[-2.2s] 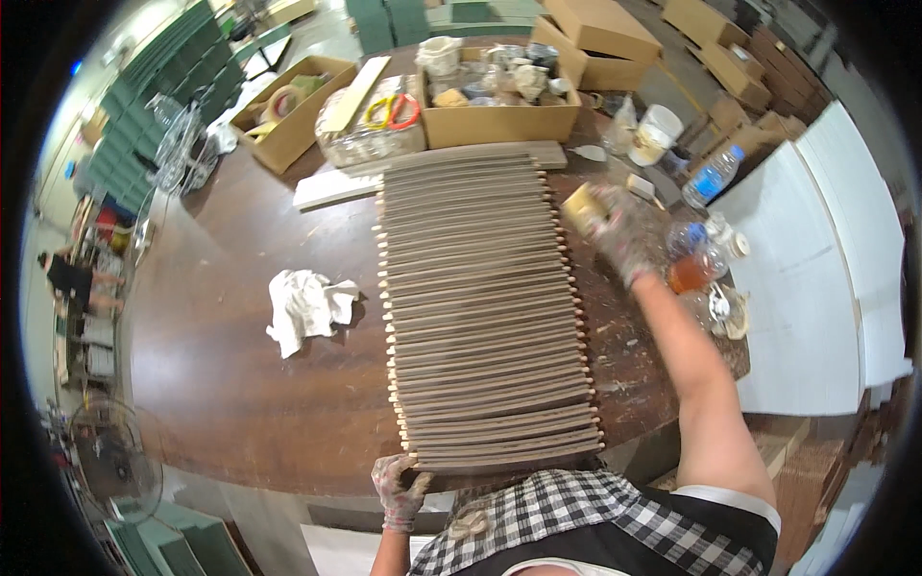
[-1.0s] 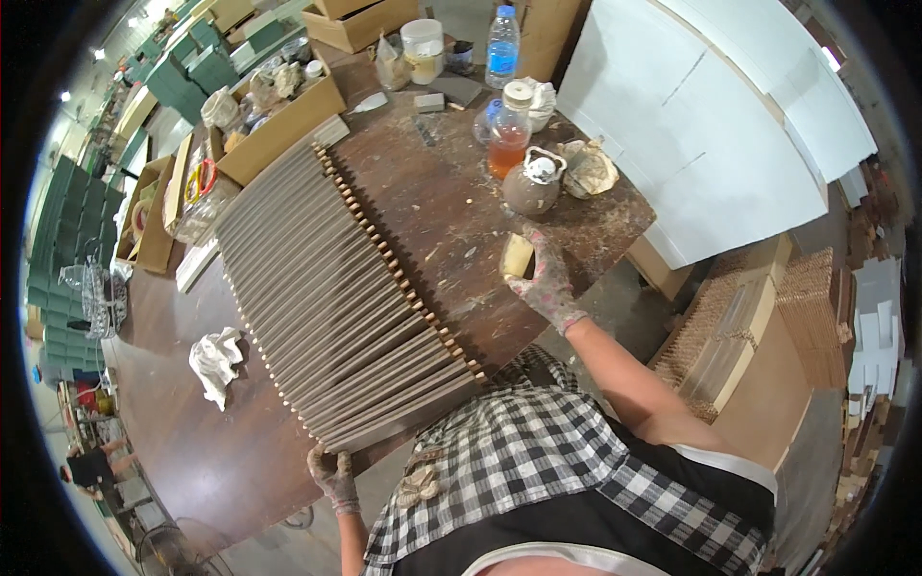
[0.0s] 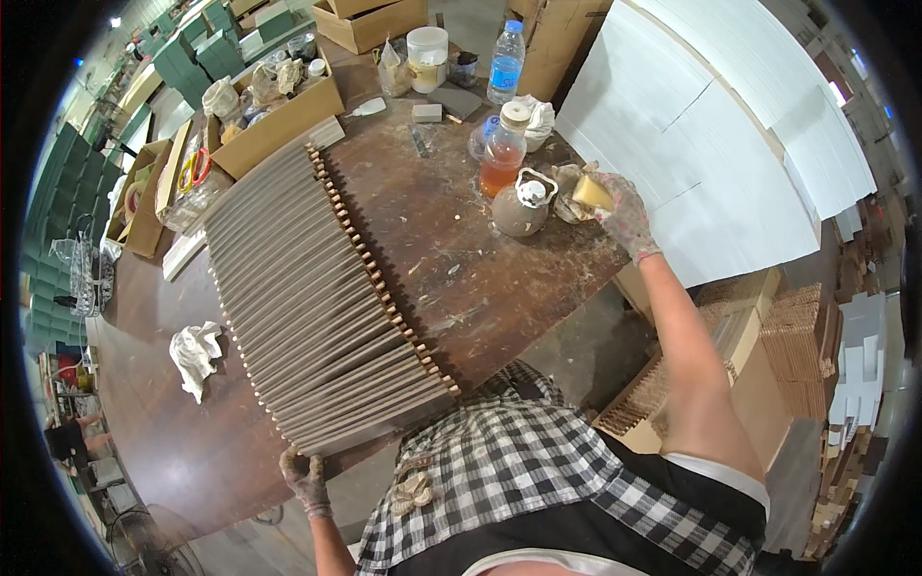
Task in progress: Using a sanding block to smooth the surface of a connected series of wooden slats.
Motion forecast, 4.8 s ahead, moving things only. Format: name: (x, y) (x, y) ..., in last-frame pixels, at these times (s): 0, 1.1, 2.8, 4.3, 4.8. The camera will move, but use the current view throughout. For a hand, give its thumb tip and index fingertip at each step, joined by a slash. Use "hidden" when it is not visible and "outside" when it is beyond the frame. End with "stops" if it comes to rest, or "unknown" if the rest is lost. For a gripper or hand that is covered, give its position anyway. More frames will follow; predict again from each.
white cloth rag: (194, 356) (194, 356) (486, 345) (355, 331) (393, 286)
left hand: (316, 455)/(296, 446) (318, 450)/(300, 442) (343, 432)/(326, 427) (344, 435)/(292, 407) (349, 439)/(291, 409)
right hand: (596, 207)/(598, 176) (551, 248)/(547, 229) (484, 341)/(488, 321) (357, 350)/(337, 320) (409, 303)/(392, 276)

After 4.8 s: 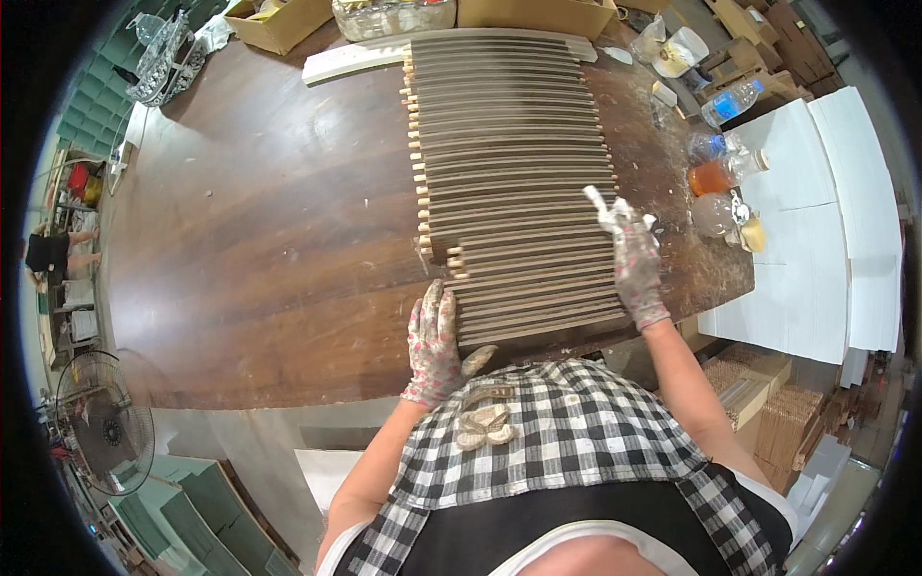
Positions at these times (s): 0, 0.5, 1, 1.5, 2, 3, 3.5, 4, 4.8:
white cloth rag: (618, 217) (524, 227) (536, 179) (492, 214) (645, 179) (601, 176) (497, 137) (462, 115) (435, 64)
left hand: (492, 345)/(450, 290) (494, 340)/(436, 271) (496, 278)/(457, 211) (498, 281)/(460, 213) (492, 278)/(429, 200) (448, 207)/(409, 170) (475, 177)/(454, 125) (469, 156)/(439, 99) (448, 140)/(418, 82)
right hand: (621, 238)/(620, 209) (527, 246)/(518, 211) (540, 214)/(540, 181) (492, 217)/(496, 182) (648, 173)/(656, 160) (618, 171)/(625, 158) (502, 153)/(511, 130) (474, 121)/(476, 101) (434, 86)/(425, 69)

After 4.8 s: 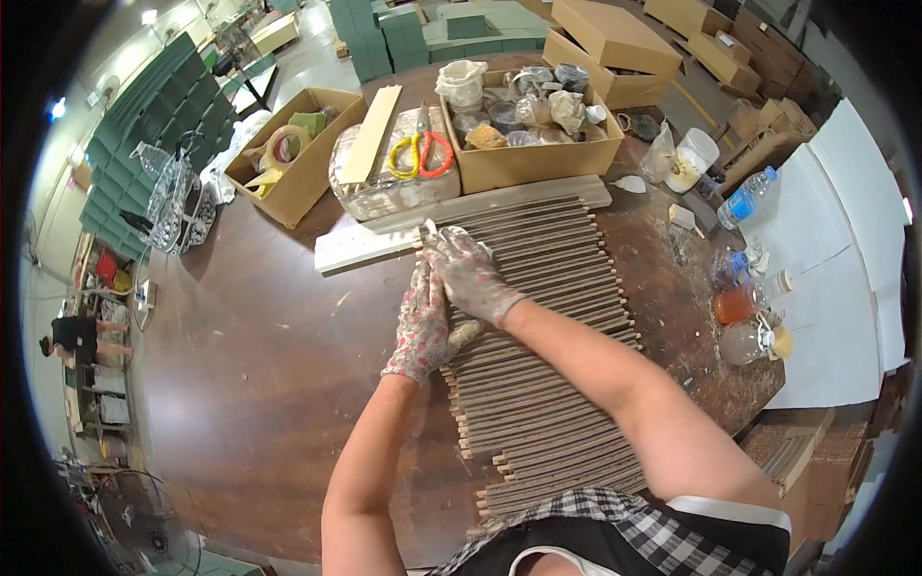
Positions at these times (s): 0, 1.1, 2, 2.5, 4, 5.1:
white cloth rag: (449, 245) (451, 265) (427, 284) (437, 320) (678, 447) (591, 490)
row of wooden slats: (540, 353) (539, 351) (542, 350) (543, 354) (557, 383) (543, 357)
left hand: (474, 327)/(435, 267) (474, 318)/(434, 252) (477, 361)/(424, 300) (480, 385)/(429, 319) (559, 503)/(569, 448) (509, 255)/(473, 235)
right hand: (452, 266)/(439, 246) (465, 258)/(448, 238) (443, 292)/(427, 273) (454, 326)/(433, 304) (682, 438)/(672, 431) (602, 464)/(593, 482)

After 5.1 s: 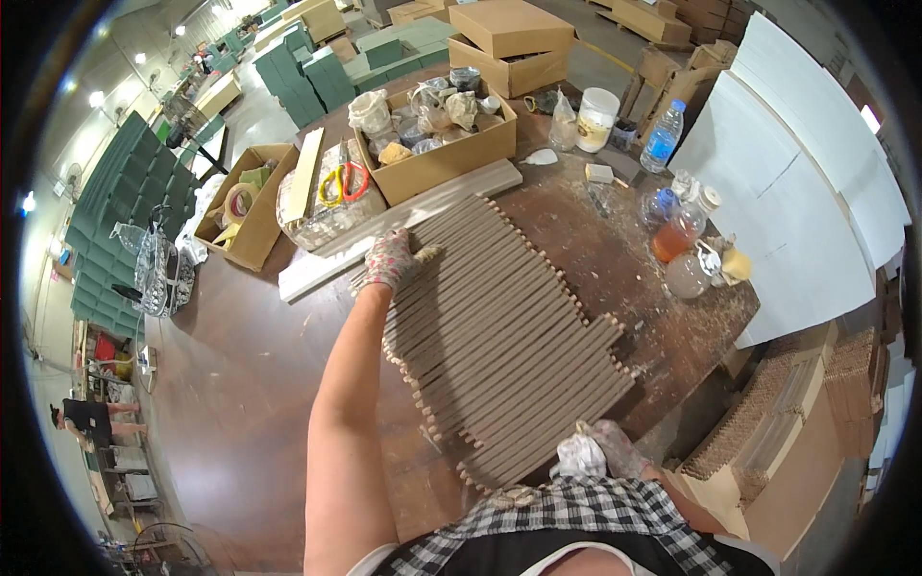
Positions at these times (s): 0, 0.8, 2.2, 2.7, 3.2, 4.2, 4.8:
white cloth rag: (579, 456) (591, 292) (461, 243) (558, 241) (583, 239) stops
row of wooden slats: (490, 334) (486, 382) (485, 354) (487, 348) (481, 335) stops
left hand: (438, 250)/(408, 242) (412, 461)/(416, 462) (541, 482)/(560, 467) (368, 310)/(353, 295) (378, 285)/(352, 268) (388, 311)/(353, 288) (384, 299)/(350, 287)
right hand: (577, 426)/(575, 446) (542, 276)/(571, 267) (438, 233)/(429, 208) (523, 222)/(518, 184) (490, 211)/(489, 183) (511, 234)/(516, 197) (516, 231)/(513, 210)

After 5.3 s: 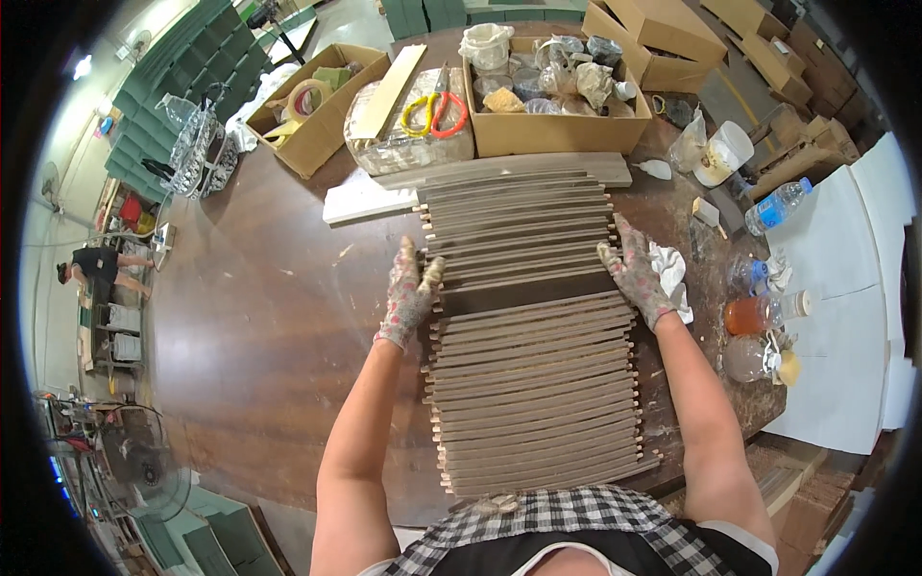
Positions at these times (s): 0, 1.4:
left hand: (437, 262)/(402, 239) (456, 301)/(414, 265)
right hand: (602, 249)/(618, 218) (583, 275)/(609, 229)

